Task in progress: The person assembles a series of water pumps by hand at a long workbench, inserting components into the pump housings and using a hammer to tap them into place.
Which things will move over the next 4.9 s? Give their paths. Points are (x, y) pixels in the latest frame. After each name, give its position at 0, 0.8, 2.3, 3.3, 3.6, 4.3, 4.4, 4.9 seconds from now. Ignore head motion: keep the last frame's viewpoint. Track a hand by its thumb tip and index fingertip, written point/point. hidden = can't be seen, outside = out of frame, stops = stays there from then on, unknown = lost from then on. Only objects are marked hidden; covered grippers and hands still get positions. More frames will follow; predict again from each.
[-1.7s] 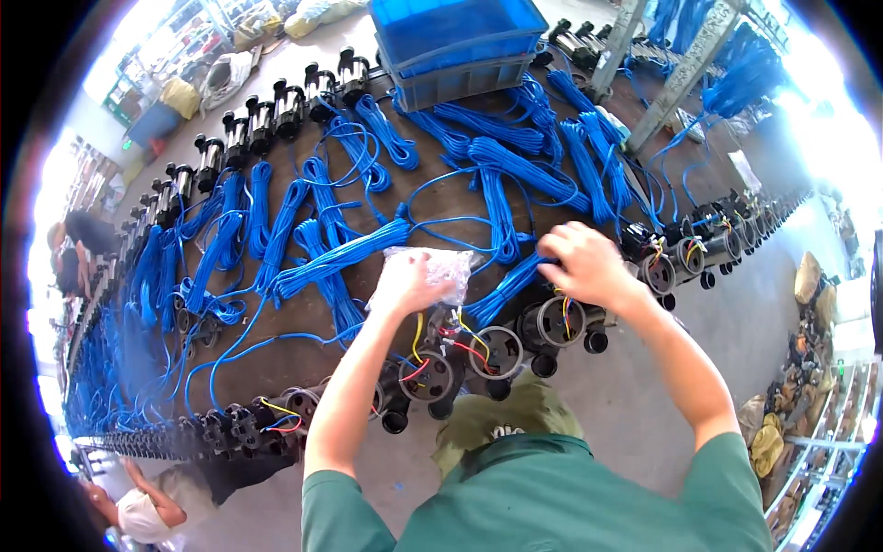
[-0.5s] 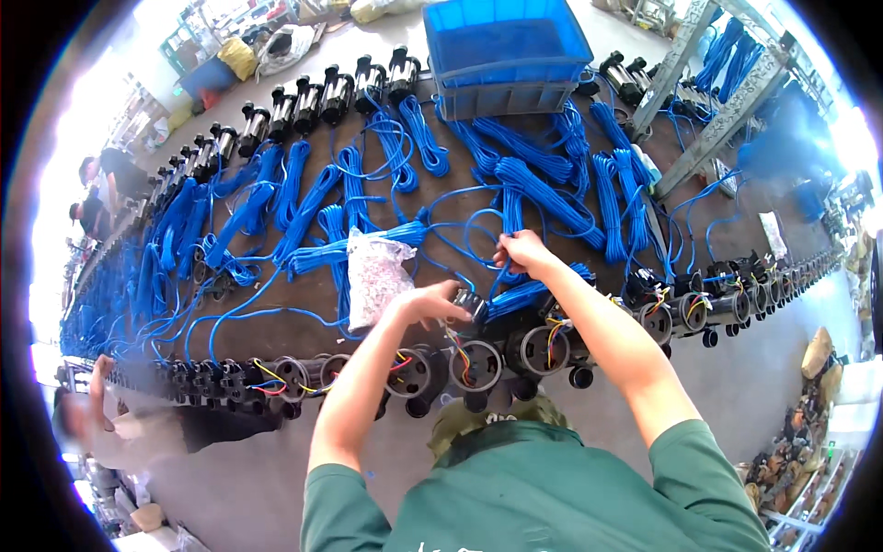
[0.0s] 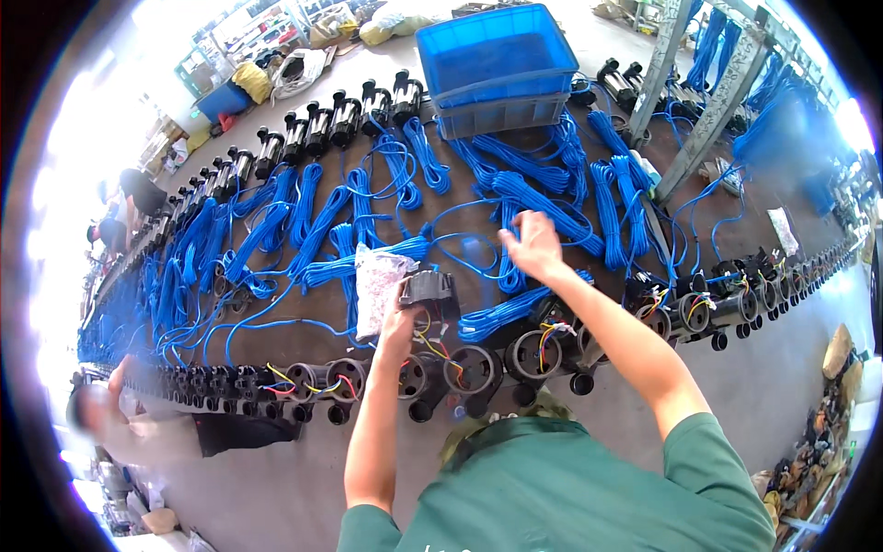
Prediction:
black pump end cap: (429, 294) (499, 317) (496, 347) (463, 370) (468, 368) (474, 363) (470, 367) (472, 374)
steel hammer with dark handle: hidden hidden hidden (603, 343) (603, 343) (603, 343) (603, 343) (615, 372)
blue power cable: (462, 241) (452, 244) (462, 246) (450, 264) (423, 276) stops
left hand: (429, 307)/(423, 278) (482, 359)/(457, 331) (500, 380)/(480, 353) (465, 405)/(451, 385) (477, 402)/(452, 370) (473, 365)/(464, 342) (471, 368)/(462, 343) (470, 376)/(465, 347)
right hand: (499, 234)/(514, 232) (482, 269)/(487, 297) (498, 284)/(506, 312) (466, 336)/(486, 332) (460, 339)/(482, 336) (601, 325)/(607, 305) (640, 356)/(648, 329) (602, 406)/(609, 399)

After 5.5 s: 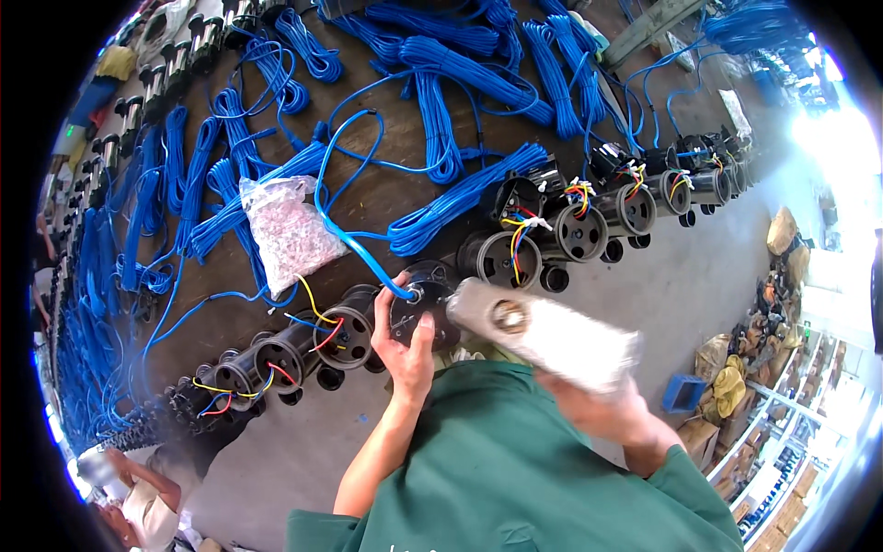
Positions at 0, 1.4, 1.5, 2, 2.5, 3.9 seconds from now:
black pump end cap: (424, 313) (442, 301) (441, 299) (442, 294) (441, 289) (435, 309)
steel hammer with dark handle: (546, 339) (485, 301) (490, 318) (558, 350) (435, 335) (519, 313)
left hand: (425, 316)/(404, 278) (471, 313)/(413, 268) (468, 312)/(410, 268) (467, 307)/(412, 265) (465, 311)/(409, 264) (464, 316)/(450, 306)
right hand: (527, 364)/(531, 343) (514, 330)/(529, 328) (520, 348)/(536, 355) (526, 365)/(528, 352) (470, 349)/(486, 329) (531, 330)/(545, 356)

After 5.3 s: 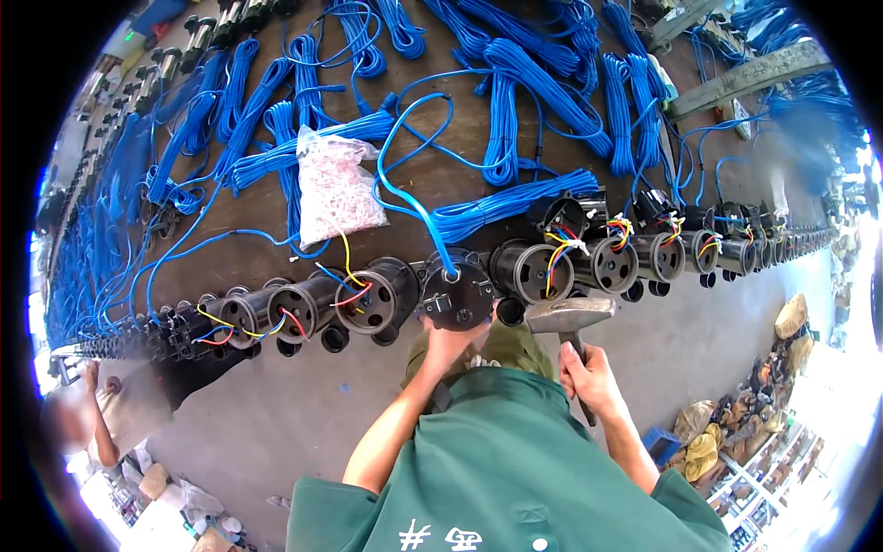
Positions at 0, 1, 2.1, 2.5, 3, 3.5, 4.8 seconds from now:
black pump end cap: (563, 218) (563, 218) (563, 218) (563, 218) (563, 218) (496, 210) (567, 228)
steel hammer with dark handle: (570, 320) (566, 311) (578, 348) (507, 342) (686, 271) (710, 249) (714, 250)
left hand: (480, 321)/(468, 311) (475, 314)/(464, 298) (485, 310)/(428, 261) (493, 309)/(444, 262) (494, 316)/(420, 298) (483, 205)/(485, 198) (545, 267)/(522, 239)
right hand: (562, 343)/(567, 371) (550, 340)/(561, 369) (541, 363)/(547, 343) (484, 357)/(506, 342) (686, 296)/(700, 299) (716, 260)/(728, 248) (573, 185)/(558, 200)

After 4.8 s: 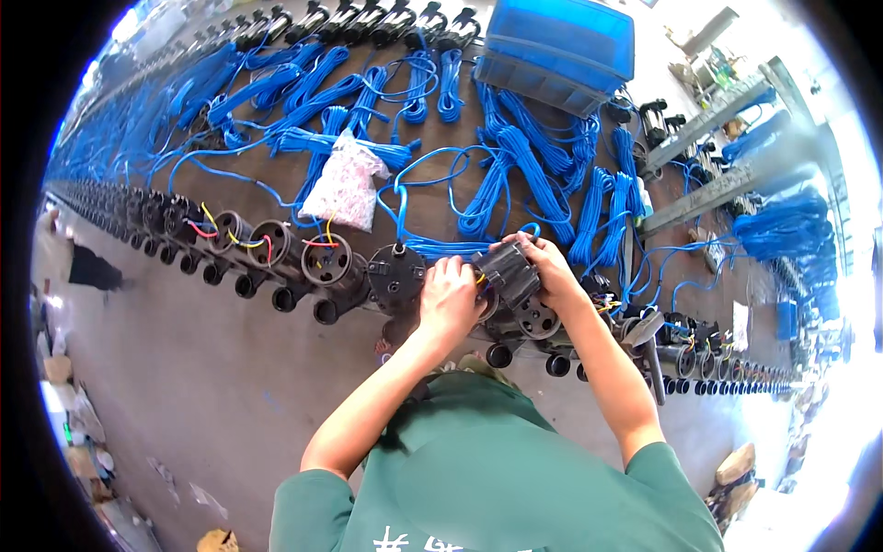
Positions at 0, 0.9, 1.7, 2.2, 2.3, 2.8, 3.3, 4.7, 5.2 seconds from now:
black pump end cap: (508, 273) (487, 294) (464, 297) (470, 297) (468, 297) (464, 309) (468, 309) (484, 300) (476, 299)
steel hammer with dark handle: (644, 335) (644, 335) (644, 335) (644, 335) (644, 335) (644, 335) (648, 341) (537, 312) (518, 283)
coiled blue power cable: (448, 248) (448, 248) (459, 240) (476, 245) stops
left hand: (480, 303)/(468, 271) (476, 339)/(444, 283) (463, 290)/(462, 265) (471, 299)/(472, 271) (468, 300)/(469, 273) (463, 312)/(462, 277) (466, 312)/(469, 278) (495, 325)/(473, 271) (491, 321)/(469, 266)
right hand: (520, 233)/(505, 245) (491, 259)/(489, 261) (495, 170)/(475, 176) (416, 337)/(432, 345) (416, 340)/(435, 349) (505, 375)/(513, 374) (650, 371)/(658, 369) (542, 339)/(548, 343) (527, 324)/(534, 340)

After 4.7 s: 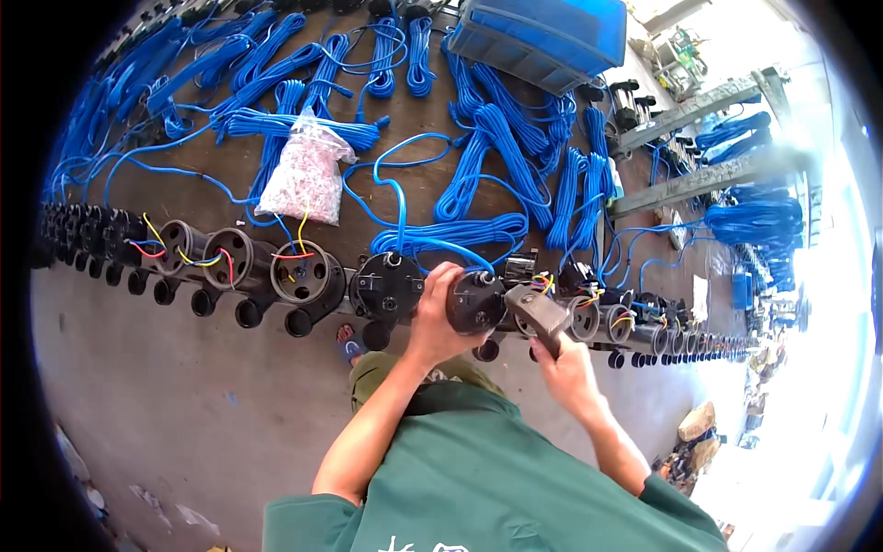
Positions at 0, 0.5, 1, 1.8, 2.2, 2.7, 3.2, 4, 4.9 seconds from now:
black pump end cap: (476, 302) (467, 301) (463, 304) (425, 328) (428, 318) (428, 327) (460, 308) (477, 300) (477, 300)
black pump end cap: (519, 268) (519, 268) (519, 268) (519, 268) (519, 268) (519, 268) (519, 268) (519, 262) (542, 263)
steel hammer with dark handle: (539, 317) (526, 293) (553, 319) (536, 367) (481, 379) (518, 373) (524, 324) (623, 321) (638, 318)
left hand: (487, 326)/(462, 271) (481, 321)/(458, 266) (474, 331)/(453, 277) (440, 354)/(434, 335) (441, 355)/(436, 334) (421, 372)/(400, 349) (477, 322)/(437, 278) (530, 259)/(517, 248) (544, 266)/(570, 234)
right hand: (545, 343)/(548, 345) (538, 336)/(540, 348) (533, 352)/(532, 339) (520, 394)/(522, 411) (488, 398)/(496, 388) (515, 399)/(519, 395) (522, 360)/(529, 361) (618, 341)/(631, 342) (554, 228)/(536, 247)

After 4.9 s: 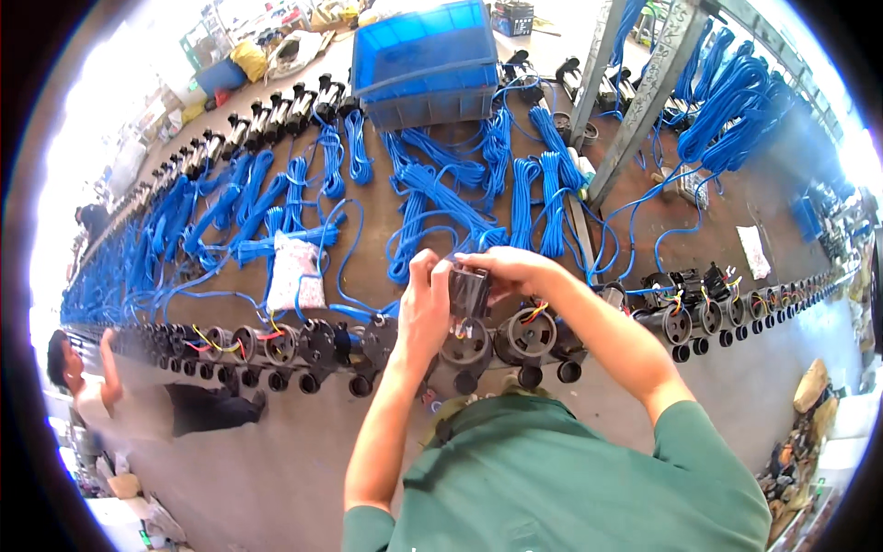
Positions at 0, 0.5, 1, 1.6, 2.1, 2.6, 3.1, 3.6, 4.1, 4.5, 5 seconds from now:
black pump end cap: (468, 291) (503, 292) (486, 319) (490, 319) (482, 334) (467, 337) (462, 349) (461, 355) (467, 351) (477, 339) (484, 337)
steel hammer with dark handle: (610, 298) (610, 298) (610, 298) (610, 298) (610, 298) (610, 298) (610, 298) (614, 326) (534, 346) (501, 330) (489, 313)
coiled blue power cable: (405, 290) (405, 290) (405, 290) (405, 290) (405, 290) (427, 283) (414, 272) stops
blue power cable: hidden hidden (475, 259) (460, 259) (452, 282) (441, 276) (431, 273) stops
left hand: (447, 295)/(443, 259) (468, 339)/(462, 322) (470, 357)/(459, 343) (481, 355)/(461, 364) (473, 377)/(462, 367) (464, 338)/(449, 310) (461, 345)/(449, 316) (462, 347)/(453, 315) (462, 349)/(458, 319) (475, 347)/(459, 315) (495, 357)/(458, 311)
right hand: (462, 255)/(463, 277) (483, 260)/(480, 273) (469, 283)/(470, 291) (467, 284)/(471, 286) (460, 302)/(462, 304) (441, 279)/(435, 282) (517, 256)/(527, 242) (631, 346)/(639, 339) (536, 387)/(540, 383) (511, 374)/(524, 369) (505, 356)/(522, 368)

